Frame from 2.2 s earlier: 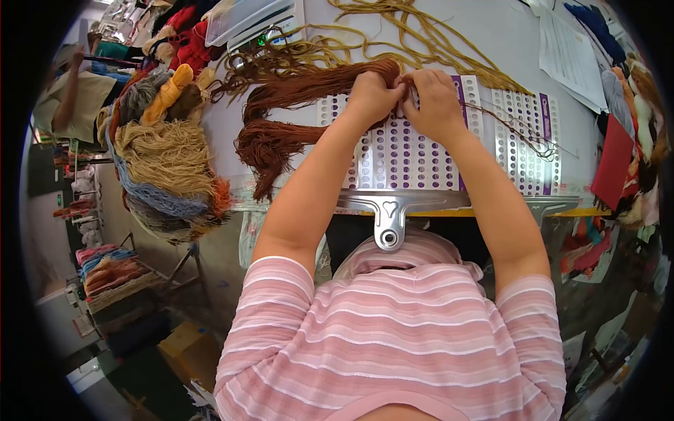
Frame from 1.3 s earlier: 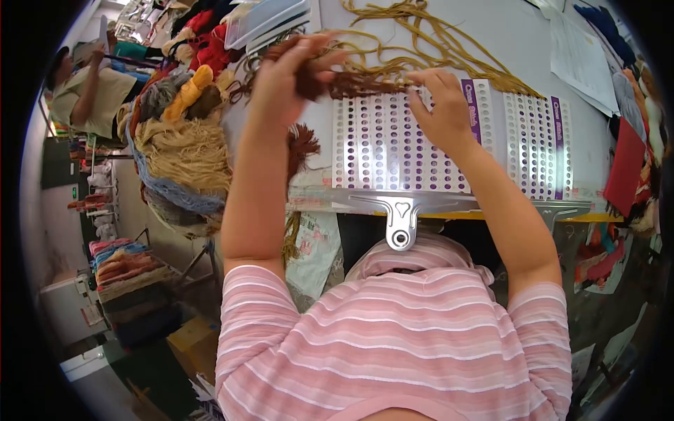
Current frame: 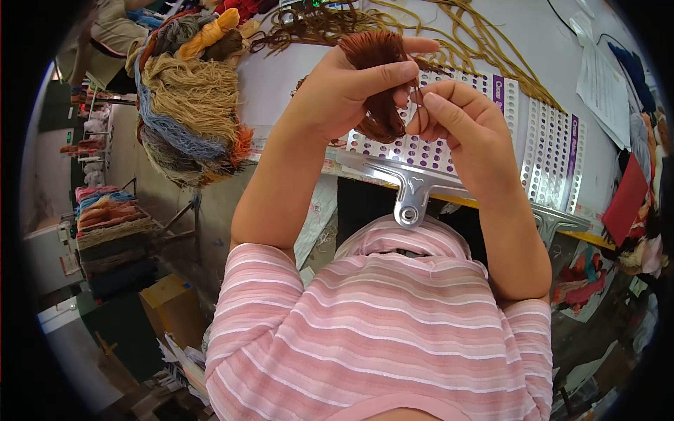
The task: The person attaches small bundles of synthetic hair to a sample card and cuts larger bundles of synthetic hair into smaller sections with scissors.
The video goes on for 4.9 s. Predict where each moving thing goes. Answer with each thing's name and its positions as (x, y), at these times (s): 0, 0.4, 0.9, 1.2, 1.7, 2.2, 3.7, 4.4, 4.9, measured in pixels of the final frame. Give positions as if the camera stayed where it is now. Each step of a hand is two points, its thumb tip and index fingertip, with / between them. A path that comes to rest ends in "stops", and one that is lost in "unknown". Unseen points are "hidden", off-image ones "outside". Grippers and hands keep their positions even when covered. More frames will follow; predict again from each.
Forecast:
large reddish-brown thread bundle: (377, 74) (379, 69) (340, 82) (316, 107) (362, 65) (364, 66) (436, 67) (432, 81) (429, 83)
thin brown thread strand: (417, 97) (423, 84) (496, 149) (579, 178) (559, 139) (552, 136) hidden hidden hidden
left hand: (410, 72)/(425, 49) (418, 93)/(430, 48) (270, 79)/(310, 36) (172, 66)/(184, 46) (455, 73)/(457, 75) (461, 75)/(460, 77) (458, 35)/(487, 48) (453, 40)/(483, 53) (454, 47)/(481, 59)
right hand: (433, 98)/(419, 102) (430, 108)/(426, 107) (576, 115)/(568, 116) (661, 243)/(662, 233) (482, 72)/(480, 74) (475, 85)/(473, 81) (461, 70)/(459, 62) (471, 75)/(460, 73) (458, 86)/(453, 81)

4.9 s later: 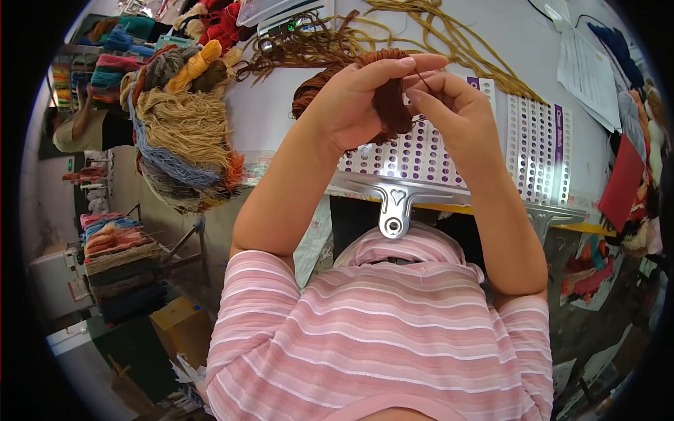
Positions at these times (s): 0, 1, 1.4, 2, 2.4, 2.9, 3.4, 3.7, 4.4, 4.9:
large reddish-brown thread bundle: (388, 100) (335, 93) (327, 95) (352, 84) (349, 84) (334, 82) (346, 77) (349, 77) (370, 76) (399, 99)
thin brown thread strand: (423, 82) (516, 142) (575, 184) (535, 139) (532, 137) (513, 122) (522, 121) (513, 116) hidden hidden
left hand: (405, 60)/(438, 66) (252, 57)/(244, 71) (210, 44)/(228, 17) (443, 88)/(445, 91) (440, 80)/(439, 81) (382, 44)/(386, 47) (435, 75)/(424, 70) (439, 76)/(438, 74) (366, 11)/(395, 12) (408, 55)/(453, 61)
right hand: (415, 99)/(411, 93) (624, 137)/(621, 140) unknown

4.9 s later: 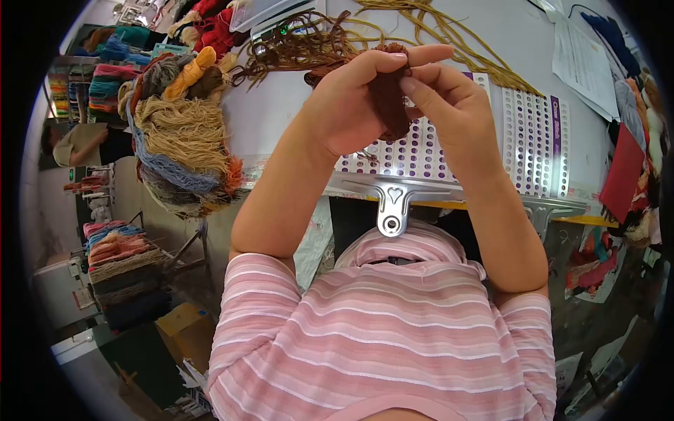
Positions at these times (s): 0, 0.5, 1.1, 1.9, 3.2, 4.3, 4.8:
large reddish-brown thread bundle: (388, 97) (377, 102) (364, 64) (322, 100) (335, 77) (346, 71) (397, 66)
thin brown thread strand: hidden hidden (405, 89) (504, 141) (546, 131) (413, 64) (447, 70)
left hand: (393, 53)/(441, 56) (383, 51)/(435, 55) (390, 73)/(413, 37) (222, 88)/(227, 109) (453, 81)/(449, 87) (325, 27)/(323, 33) (393, 22)/(411, 16)
right hand: (412, 81)/(403, 79) (408, 82)/(398, 77) (417, 88)/(409, 87) (600, 117)/(591, 112) (462, 87)/(462, 85) (469, 90)/(468, 79) (468, 83)/(477, 75)

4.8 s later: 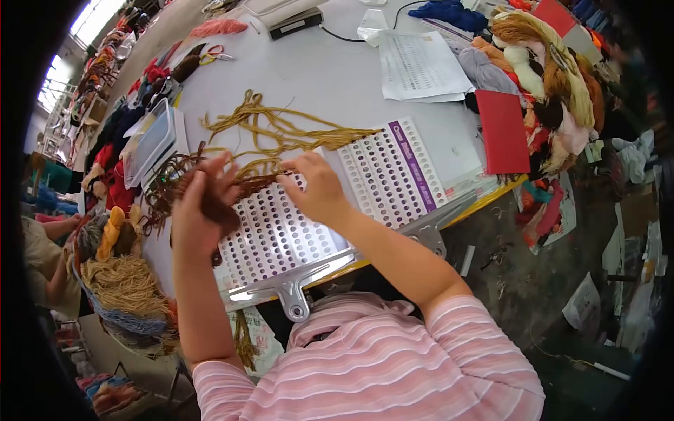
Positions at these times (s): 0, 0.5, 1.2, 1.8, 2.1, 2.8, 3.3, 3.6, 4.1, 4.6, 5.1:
large reddish-brown thread bundle: (219, 205) (279, 226) (240, 235) (259, 257) (238, 249) (241, 251) (251, 218) (210, 227) (184, 244) (245, 197) (250, 195)
thin brown thread strand: hidden hidden hidden (284, 247) (274, 247) (285, 250) (291, 226) (364, 168) (577, 126) (435, 135) (431, 142)
left hand: (202, 174)/(214, 158) (277, 195)/(302, 183) (259, 233)/(272, 207) (251, 235)/(275, 213) (265, 257)/(268, 216) (269, 265)/(268, 214) (274, 238)/(289, 203) (144, 239)/(149, 256) (95, 227)/(100, 200) (333, 155)/(337, 159) (335, 148)/(337, 152)
right hand: (284, 179)/(289, 167) (305, 212)/(297, 210) (284, 239)/(280, 235) (282, 255)/(284, 253) (284, 263)/(283, 258) (297, 261)/(290, 258) (296, 236)/(290, 232) (440, 100)/(425, 96) (594, 79)/(586, 70) (352, 147)/(351, 148) (356, 149)/(353, 147)

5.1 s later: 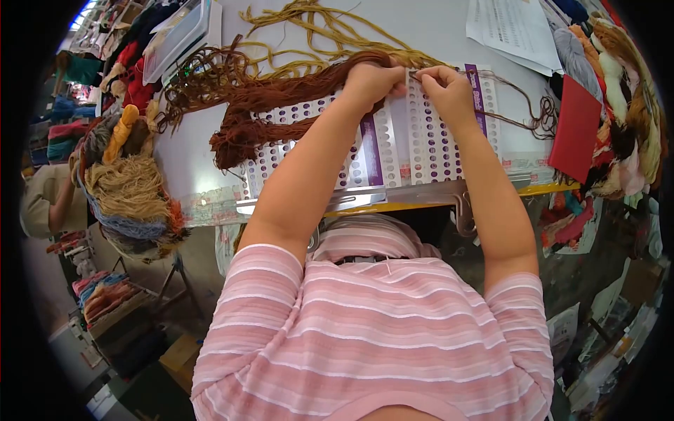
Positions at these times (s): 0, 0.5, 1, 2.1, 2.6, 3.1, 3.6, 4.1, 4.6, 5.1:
large reddish-brown thread bundle: (282, 100) (278, 98) (275, 96) (301, 107) (278, 84) (287, 86) (245, 113) (261, 111) (300, 91) (302, 93)
thin brown thread strand: (511, 105) (500, 102) (353, 54) (318, 48) stops
thin brown thread strand: hidden hidden hidden hidden (334, 104) (345, 95) (384, 87) (530, 108) (523, 107) (522, 105)
left hand: (399, 69)/(399, 74) (376, 59)/(376, 51) (262, 29)/(252, 37) (306, 63)/(347, 56) (313, 93)/(344, 62) (324, 109)/(340, 62) (236, 151)/(320, 117) (120, 113)/(125, 95) (402, 74)/(403, 72) (423, 77)/(421, 83)
right hand: (424, 79)/(420, 75) (429, 72)/(427, 67) (430, 84)/(422, 66) (346, 99)/(330, 104) (339, 115)/(328, 114) (339, 118)/(336, 111) (463, 85)/(438, 75) (657, 187)/(656, 176) (446, 72)/(442, 72) (433, 80)/(432, 75)

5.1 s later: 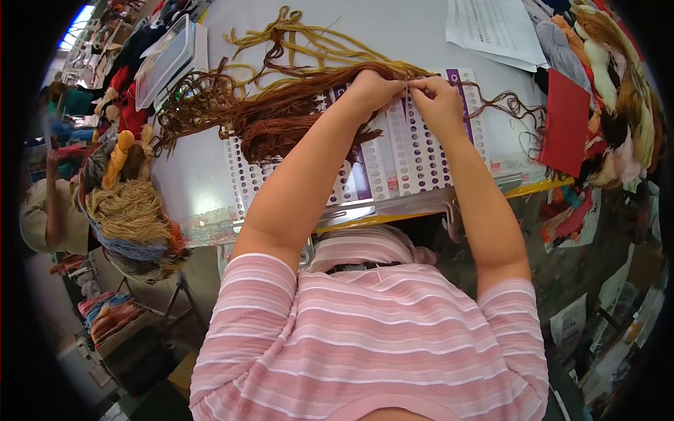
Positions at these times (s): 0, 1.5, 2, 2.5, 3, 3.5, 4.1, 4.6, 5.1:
large reddish-brown thread bundle: (286, 114) (302, 114) (278, 105) (282, 117) (270, 117) (264, 106) (237, 91) (255, 149) (284, 136)
thin brown thread strand: (505, 105) (352, 71) (323, 72) stops
thin brown thread strand: hidden hidden hidden hidden hidden (297, 83) (289, 74) (507, 133) hidden
left hand: (404, 87)/(402, 94) (277, 44)/(276, 45) (241, 24)/(276, 7) (264, 62)/(315, 46) (269, 70)/(310, 53) (273, 76)/(306, 49) (252, 101)/(296, 37) (105, 148)/(109, 111) (163, 84)/(180, 46)
right hand: (413, 90)/(413, 85) (419, 99)/(416, 77) (384, 84)/(393, 53) (302, 98)/(292, 97) (311, 101)/(295, 98) (305, 99)/(299, 94) (312, 103)/(296, 102) (624, 119)/(617, 97) (632, 91)/(627, 78)

